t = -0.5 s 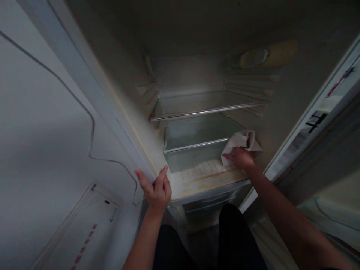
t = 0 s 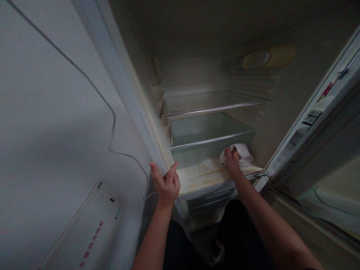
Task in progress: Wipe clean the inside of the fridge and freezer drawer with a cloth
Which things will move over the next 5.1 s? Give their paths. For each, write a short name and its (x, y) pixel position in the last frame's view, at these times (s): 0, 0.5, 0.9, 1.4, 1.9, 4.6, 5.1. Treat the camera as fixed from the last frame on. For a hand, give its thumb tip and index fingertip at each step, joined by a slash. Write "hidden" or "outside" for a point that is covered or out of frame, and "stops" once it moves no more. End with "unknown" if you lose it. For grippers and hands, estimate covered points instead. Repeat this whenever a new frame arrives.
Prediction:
white cloth: (238, 154) (193, 167) (215, 165) (239, 164) (229, 174) outside outside
fridge door with clear shelves: (329, 157) (329, 157) (329, 157) (329, 157) (329, 157) (329, 157) outside
left hand: (173, 172)/(176, 164) (175, 172)/(177, 167) (173, 173)/(178, 168) (170, 171)/(173, 168) (235, 207)/(228, 192) outside outside/(357, 215)
right hand: (227, 147)/(225, 150) (173, 173)/(172, 169) (206, 179)/(208, 171) (227, 174)/(229, 164) (235, 187)/(228, 182) unknown

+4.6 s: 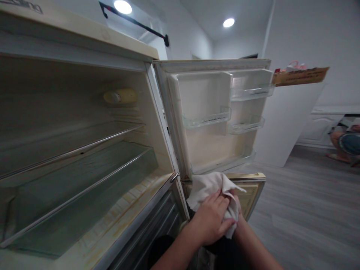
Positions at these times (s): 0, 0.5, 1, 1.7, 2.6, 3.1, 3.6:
white cloth: (213, 194) (221, 150) (233, 95) (184, 101) (208, 102) (176, 114) hidden
fridge door with clear shelves: (217, 116) (217, 121) (226, 127) (236, 132) (224, 130) (226, 130) (228, 128)
left hand: (235, 222)/(235, 201) (217, 176)/(213, 173) (211, 183)/(206, 184) (206, 188)/(202, 187) (210, 181)/(206, 182) stops

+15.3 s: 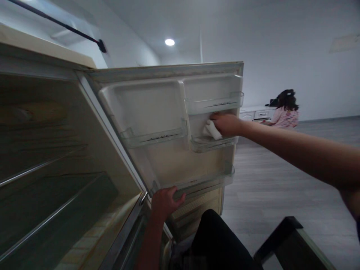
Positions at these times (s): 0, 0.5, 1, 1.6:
white cloth: (212, 129) (205, 140) (225, 138) (202, 143)
right hand: (214, 131)/(210, 127) (206, 147)/(201, 151) (226, 142)/(227, 145) (199, 149)/(188, 147)

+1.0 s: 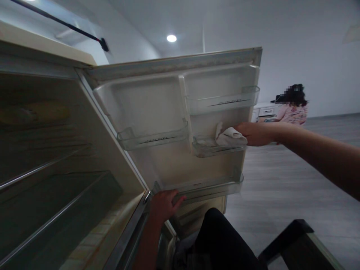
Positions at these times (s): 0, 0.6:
white cloth: (229, 137) (206, 142)
left hand: (183, 197)/(179, 195) (188, 187)/(180, 190)
right hand: (231, 141)/(232, 144) (203, 148)/(192, 146)

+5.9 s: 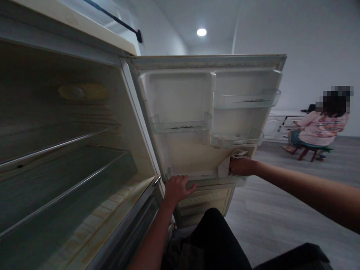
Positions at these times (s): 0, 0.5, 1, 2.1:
white cloth: (229, 164) (203, 161) (217, 159) (172, 175)
left hand: (195, 184)/(187, 183) (196, 183)/(188, 182) (196, 182)/(189, 182) (169, 192)/(163, 182)
right hand: (234, 169)/(235, 172) (214, 164)/(212, 163) (229, 154)/(225, 159) (165, 183)/(167, 167)

